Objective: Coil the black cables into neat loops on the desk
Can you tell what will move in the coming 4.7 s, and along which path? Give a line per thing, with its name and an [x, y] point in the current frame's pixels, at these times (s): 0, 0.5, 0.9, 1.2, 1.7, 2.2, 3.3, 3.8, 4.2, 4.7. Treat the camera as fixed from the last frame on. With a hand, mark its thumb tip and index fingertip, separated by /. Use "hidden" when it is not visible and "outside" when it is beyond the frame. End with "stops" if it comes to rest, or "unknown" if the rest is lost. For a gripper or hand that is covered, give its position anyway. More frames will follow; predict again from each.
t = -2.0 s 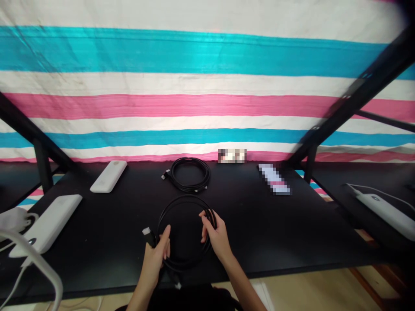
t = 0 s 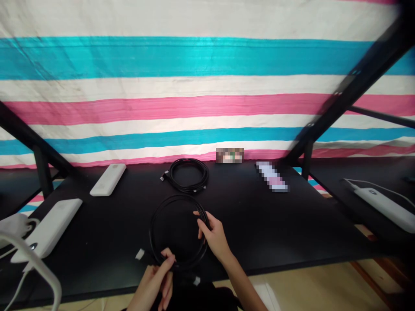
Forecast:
coiled black cable with silver plugs: [178, 233] [181, 234] [180, 231] [178, 230] [178, 233] [190, 235] [193, 233] [200, 248] [198, 263] [192, 265]
left hand: [175, 253]/[164, 291] [186, 265]/[190, 260] [189, 260]/[196, 264] [183, 256]/[187, 264] [177, 231]/[180, 257] [181, 236]/[169, 273] [180, 237]/[156, 221] [163, 236]/[175, 259] [191, 271]/[191, 277] [161, 247]/[162, 238]
right hand: [197, 219]/[193, 213] [200, 217]/[194, 211] [199, 218]/[195, 208] [199, 223]/[192, 213] [199, 225]/[193, 220] [214, 206]/[204, 213] [199, 231]/[196, 231] [204, 243]/[204, 245] [209, 249]/[208, 253] [220, 250]/[228, 278]

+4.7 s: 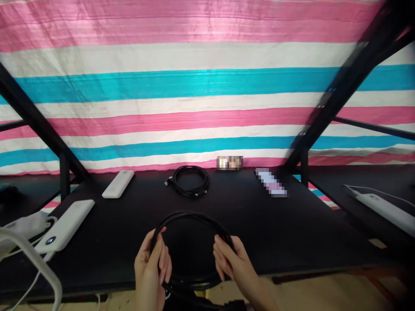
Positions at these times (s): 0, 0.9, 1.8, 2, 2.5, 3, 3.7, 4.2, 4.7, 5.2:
coiled black cable with silver plugs: [192, 251] [232, 305] [223, 269] [221, 263] [227, 251] [200, 205] [177, 191] [181, 196] [180, 199] [178, 202]
left hand: [165, 233]/[166, 230] outside/[231, 289] unknown
right hand: [216, 236]/[224, 264] outside unknown

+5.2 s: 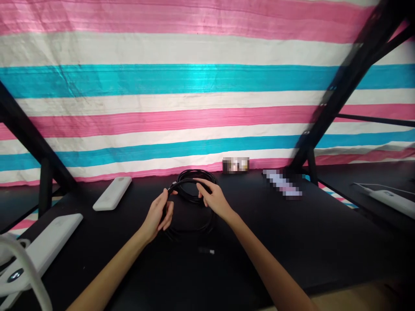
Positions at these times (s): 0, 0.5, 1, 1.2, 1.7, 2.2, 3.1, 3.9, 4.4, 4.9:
coiled black cable with silver plugs: [188, 210] [190, 213] [183, 203] [186, 203] [182, 209] [187, 208] [191, 187] [188, 212] [188, 214] [182, 206]
left hand: [169, 190]/[178, 195] [166, 190]/[175, 201] [158, 185]/[165, 195] [159, 187]/[165, 202] [163, 198]/[165, 183] [174, 196]/[173, 198] [181, 201]/[191, 204] [173, 194]/[161, 215] [170, 195]/[157, 213] [162, 195]/[149, 210]
right hand: [197, 185]/[192, 180] [200, 179]/[202, 196] [194, 184]/[195, 193] [197, 183]/[208, 198] [192, 196]/[191, 189] [196, 184]/[195, 195] [220, 169]/[217, 185] [199, 179]/[198, 186] [196, 182]/[203, 196] [192, 187]/[196, 194]

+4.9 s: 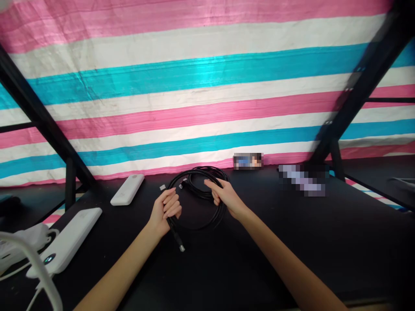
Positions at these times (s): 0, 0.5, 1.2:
right hand: [204, 181]/[209, 189] [202, 182]/[213, 196] [205, 184]/[217, 197]

